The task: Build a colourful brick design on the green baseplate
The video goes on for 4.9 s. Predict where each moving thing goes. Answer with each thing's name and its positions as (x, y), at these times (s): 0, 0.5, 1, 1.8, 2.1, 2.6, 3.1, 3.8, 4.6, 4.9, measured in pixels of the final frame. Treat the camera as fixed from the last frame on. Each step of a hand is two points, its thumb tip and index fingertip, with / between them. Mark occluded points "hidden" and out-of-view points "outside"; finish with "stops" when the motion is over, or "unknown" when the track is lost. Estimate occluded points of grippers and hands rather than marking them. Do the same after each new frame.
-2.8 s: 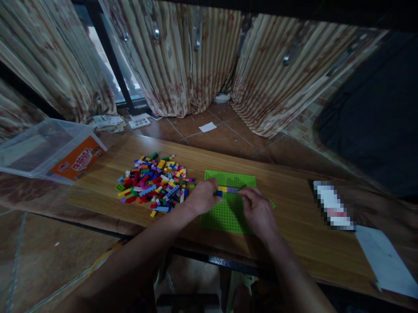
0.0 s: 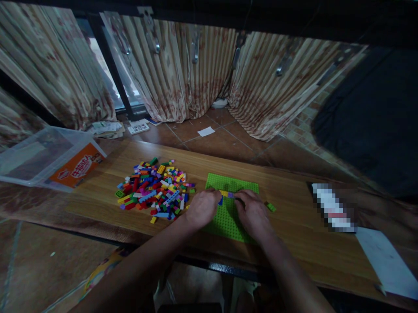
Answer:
dark green brick: (153, 161) (153, 161) (153, 161) (153, 161) (153, 161) (153, 161) (153, 161) (153, 161) (162, 151) (219, 200)
left hand: (218, 198)/(218, 204) (215, 204)/(219, 197) (217, 204)/(222, 188) (201, 187)/(208, 175) (172, 175)/(172, 172) (163, 180)/(165, 178) (150, 184)/(152, 184) (143, 174)/(144, 173) (165, 156)/(166, 150) (217, 206)/(221, 202)
right hand: (238, 200)/(232, 199) (243, 199)/(237, 195) (269, 198)/(267, 196) (250, 198)/(246, 197) (250, 196)/(247, 196) (246, 197)/(244, 197) (244, 198)/(244, 198) unknown

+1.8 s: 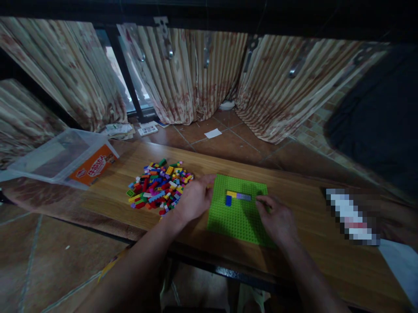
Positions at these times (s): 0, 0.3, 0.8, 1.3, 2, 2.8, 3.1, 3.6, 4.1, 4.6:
dark green brick: (163, 162) (163, 162) (163, 162) (163, 162) (163, 162) (172, 153) (227, 203) (227, 207) (229, 206) (232, 213)
left hand: (209, 189)/(217, 177) (181, 176)/(181, 173) (172, 181)/(175, 179) (159, 184)/(161, 184) (153, 174)/(154, 173) (174, 157)/(176, 151) (225, 209)/(230, 205) (228, 211)/(232, 208) (227, 209)/(230, 206) (225, 210)/(231, 213)

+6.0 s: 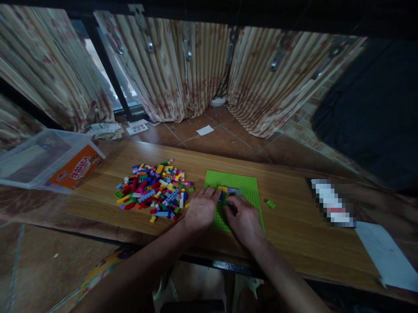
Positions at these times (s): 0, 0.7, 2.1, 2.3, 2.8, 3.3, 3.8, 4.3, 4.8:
left hand: (213, 202)/(220, 194) (208, 207)/(216, 202) (217, 201)/(217, 203) (217, 201)/(217, 204) (215, 201)/(216, 203) (216, 201)/(217, 204) (212, 194)/(215, 200) (220, 215)/(225, 186) (220, 212)/(225, 184)
right hand: (227, 206)/(224, 204) (224, 212)/(223, 205) (223, 211)/(222, 206) (223, 212)/(222, 207) (223, 211)/(221, 203) (226, 215)/(219, 202) (248, 202)/(239, 196) (272, 194)/(269, 191) (268, 201)/(266, 199)

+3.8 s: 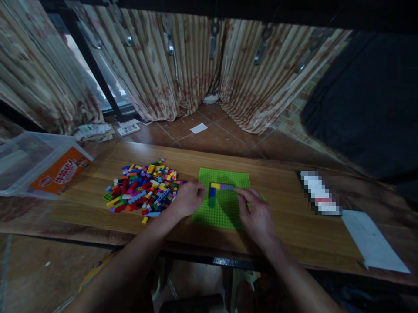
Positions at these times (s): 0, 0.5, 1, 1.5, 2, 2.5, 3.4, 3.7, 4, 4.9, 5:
lime green brick: (262, 197) (262, 197) (260, 192) (239, 188) (236, 189) (236, 189) (236, 186) (236, 187) (236, 187) hidden hidden
left hand: (205, 191)/(208, 196) (214, 211)/(218, 182) (214, 208)/(218, 180) (211, 208)/(216, 180) (211, 209)/(216, 180) (210, 209)/(216, 181) (210, 209)/(215, 182) (209, 209)/(215, 181) (209, 208)/(214, 181) (148, 178)/(152, 178) (135, 174)/(141, 174)
right hand: (240, 197)/(231, 191) (263, 187)/(261, 185) (261, 195)/(258, 192) (240, 195)/(238, 188) (231, 195)/(233, 188) (232, 195)/(234, 186) (237, 190)/(237, 185) (237, 190)/(237, 186) (235, 189)/(236, 186) (249, 186)/(252, 183) (234, 191)/(237, 186)

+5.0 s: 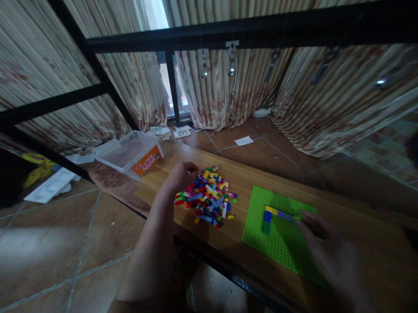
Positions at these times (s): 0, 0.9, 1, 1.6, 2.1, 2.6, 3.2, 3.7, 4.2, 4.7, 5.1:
yellow brick: (206, 174) (206, 174) (206, 174) (206, 174) (206, 174) (206, 174) (206, 174) (206, 174) (206, 175) (221, 191) (281, 237)
left hand: (198, 175)/(200, 176) (175, 173)/(179, 173) (175, 173)/(179, 173) (177, 174)/(180, 174) (186, 179)/(188, 177) (191, 194)/(191, 178) (190, 187)/(195, 179) (187, 183)/(192, 181) (188, 183)/(193, 180) (196, 178)/(199, 178) (242, 197)/(249, 196)
right hand: (298, 223)/(299, 217) (199, 185)/(196, 181) (198, 184)/(195, 181) (217, 185)/(215, 183) (208, 188)/(205, 186) (215, 190)/(213, 187) (223, 194)/(220, 189) (214, 177)/(210, 176) (210, 177)/(204, 176) (222, 192)/(218, 186) (285, 239)/(278, 228)

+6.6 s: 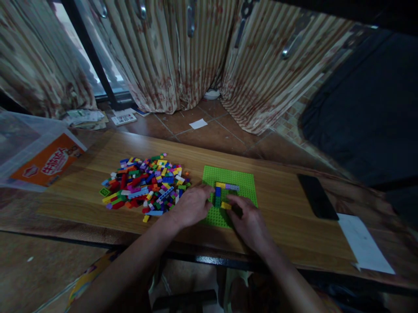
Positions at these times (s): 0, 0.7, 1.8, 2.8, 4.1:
left hand: (208, 202)/(215, 197) (211, 198)/(212, 187) (212, 196)/(213, 186) (216, 225)/(224, 208) (224, 232)/(227, 209)

